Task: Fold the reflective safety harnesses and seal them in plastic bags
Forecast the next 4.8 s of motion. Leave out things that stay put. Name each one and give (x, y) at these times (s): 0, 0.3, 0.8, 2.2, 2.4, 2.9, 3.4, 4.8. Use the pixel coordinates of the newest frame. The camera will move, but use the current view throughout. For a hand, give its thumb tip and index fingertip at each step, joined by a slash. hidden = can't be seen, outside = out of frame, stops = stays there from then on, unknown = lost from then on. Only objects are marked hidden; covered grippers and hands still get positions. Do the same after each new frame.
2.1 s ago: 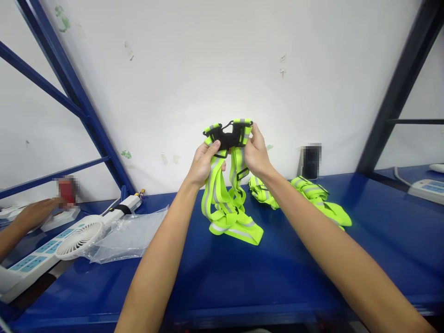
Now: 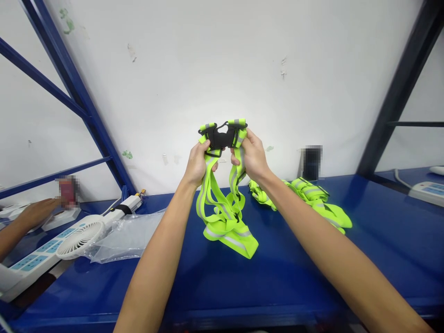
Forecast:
left hand: (211, 138)/(218, 145) (214, 140)/(219, 148) (217, 140)/(222, 149) (221, 144)/(209, 138) (222, 145)/(209, 137) (217, 145)/(214, 141) (216, 142)/(207, 140) (216, 150)/(218, 153)
right hand: (237, 130)/(236, 139) (234, 132)/(237, 139) (234, 132)/(245, 140) (230, 140)/(232, 144) (230, 141)/(234, 147) (226, 141)/(228, 142) (225, 141)/(227, 142) (227, 162)/(230, 156)

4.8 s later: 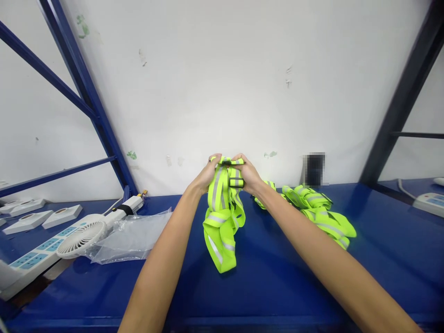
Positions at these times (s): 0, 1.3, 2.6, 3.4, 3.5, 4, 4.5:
neon yellow reflective safety harness: (223, 203) (226, 186) (231, 202) (232, 194) (231, 193) (231, 186) (231, 185)
left hand: (221, 153)/(222, 156) (219, 159)/(221, 139) (214, 156)/(225, 142) (225, 162)/(222, 147) (226, 160)/(217, 142) (228, 162)/(220, 156) (230, 162)/(224, 156)
right hand: (231, 166)/(235, 160) (242, 156)/(241, 143) unknown

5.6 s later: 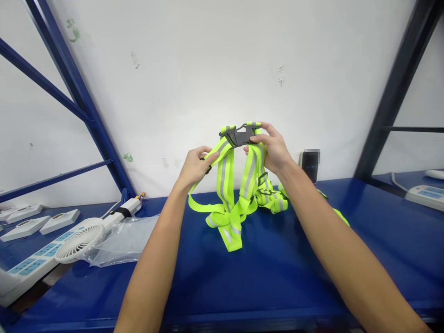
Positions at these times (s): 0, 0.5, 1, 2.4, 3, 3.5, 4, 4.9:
neon yellow reflective safety harness: (228, 183) (225, 187) (226, 187) (228, 190) stops
left hand: (222, 155)/(217, 157) (225, 150)/(216, 136) (227, 153)/(223, 142) (216, 153)/(218, 156) (213, 154)/(216, 151) (219, 151)/(218, 149) (216, 150)/(213, 148) unknown
right hand: (250, 139)/(254, 124) (241, 147)/(240, 134) (239, 148)/(240, 132) (227, 153)/(225, 148) (227, 155)/(229, 146) (229, 160)/(230, 152) (228, 157)/(229, 146) (226, 158)/(224, 154)

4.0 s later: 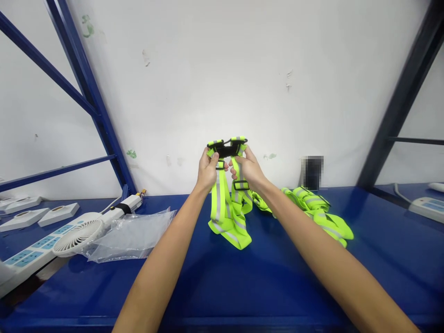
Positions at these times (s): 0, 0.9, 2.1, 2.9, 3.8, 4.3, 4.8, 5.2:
neon yellow reflective safety harness: (229, 192) (229, 193) (228, 185) (226, 185) (226, 186) (222, 187) (224, 184) (225, 182)
right hand: (233, 158)/(234, 148) (230, 160)/(229, 155) (232, 153)/(235, 145) (234, 150)/(230, 148) (232, 161)/(230, 152) (232, 150)/(225, 151) (234, 162)/(237, 142) (234, 164)/(235, 145)

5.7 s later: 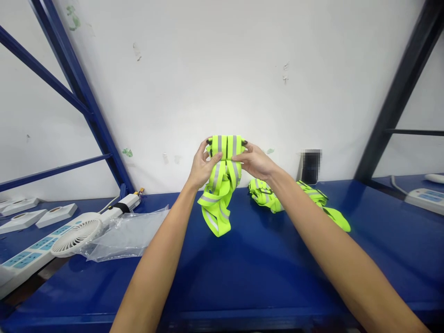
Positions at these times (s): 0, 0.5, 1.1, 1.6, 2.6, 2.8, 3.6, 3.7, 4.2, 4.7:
neon yellow reflective safety harness: (223, 178) (225, 176) (223, 178) (229, 176) (238, 160) (237, 163) (227, 173) (226, 172) (232, 168) (236, 164)
left hand: (223, 155)/(215, 139) (226, 158)/(218, 146) (222, 154)/(223, 151) (232, 169)/(224, 137) (240, 176)/(232, 163) (232, 171)/(226, 177) (234, 177)/(229, 177) (233, 177)/(229, 178) (228, 185)/(234, 162) (225, 174)/(226, 182)
right hand: (232, 160)/(231, 145) (234, 160)/(234, 145) (232, 149)/(230, 150) (239, 161)/(238, 155) (244, 146)/(246, 145) (247, 148)/(247, 146) (236, 149)/(234, 146) (237, 149)/(235, 146) (245, 144)/(242, 141) (247, 146)/(254, 135)

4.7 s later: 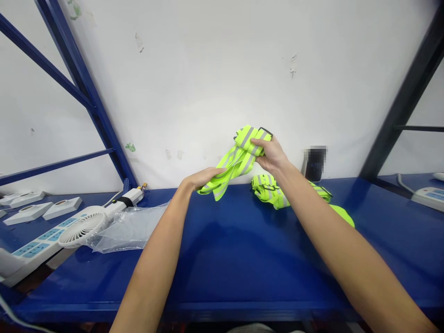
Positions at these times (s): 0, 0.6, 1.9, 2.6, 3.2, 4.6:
neon yellow reflective safety harness: (239, 159) (231, 168) (240, 165) (240, 167) (237, 170) (246, 155)
left hand: (227, 169)/(228, 177) (216, 193)/(221, 191) (224, 202)/(228, 201) (218, 199)/(223, 191) (225, 206)/(230, 206) (232, 207)/(228, 201)
right hand: (251, 141)/(258, 130) (240, 151)/(249, 139) (246, 149)/(252, 137) (246, 151)/(253, 140) (238, 155)/(243, 141) (259, 138)/(266, 126)

